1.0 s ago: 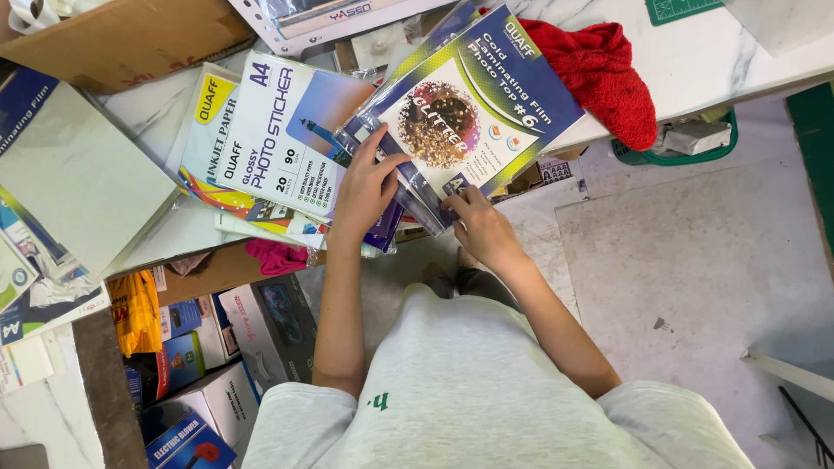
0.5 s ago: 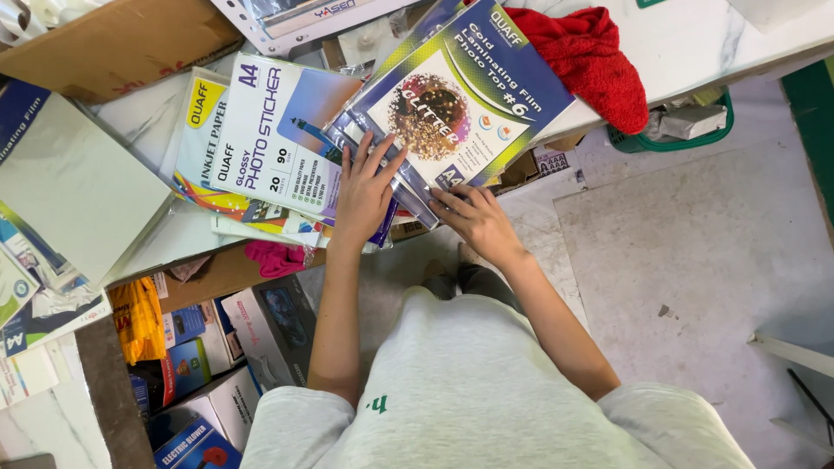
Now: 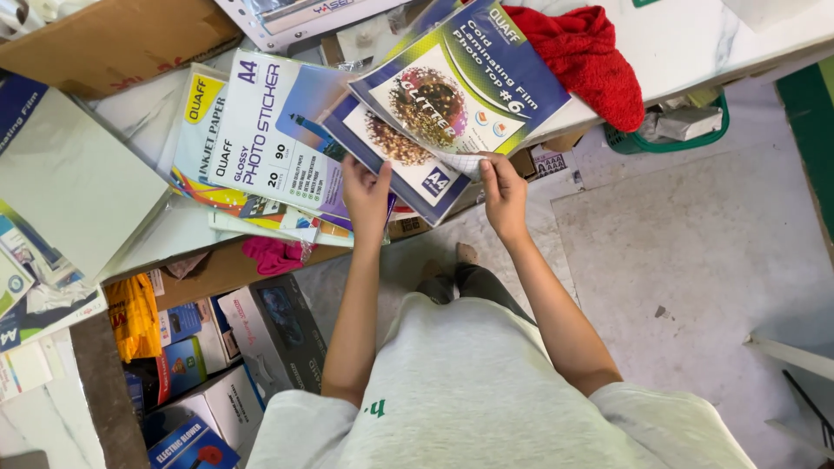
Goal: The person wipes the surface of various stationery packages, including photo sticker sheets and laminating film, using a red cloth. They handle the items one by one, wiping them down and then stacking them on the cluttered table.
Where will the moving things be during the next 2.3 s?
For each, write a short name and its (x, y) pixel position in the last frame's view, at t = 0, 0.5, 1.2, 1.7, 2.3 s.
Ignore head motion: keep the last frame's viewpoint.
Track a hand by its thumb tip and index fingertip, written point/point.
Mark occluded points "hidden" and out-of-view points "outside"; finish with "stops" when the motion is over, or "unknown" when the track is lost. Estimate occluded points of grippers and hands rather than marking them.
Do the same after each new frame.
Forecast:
blue glitter laminating film pack: (461, 89) (477, 82) (477, 80) (468, 93) (442, 113)
blue glitter laminating film pack: (430, 117) (334, 170) (329, 160) (435, 110) (485, 78)
left hand: (385, 165)/(356, 147) (284, 212)/(234, 189) (252, 204)/(218, 174) (375, 141)/(351, 118) (385, 131)/(373, 112)
right hand: (482, 163)/(473, 158) (466, 174)/(457, 163) (451, 190)/(449, 181) (501, 141)/(499, 138) (519, 123)/(530, 101)

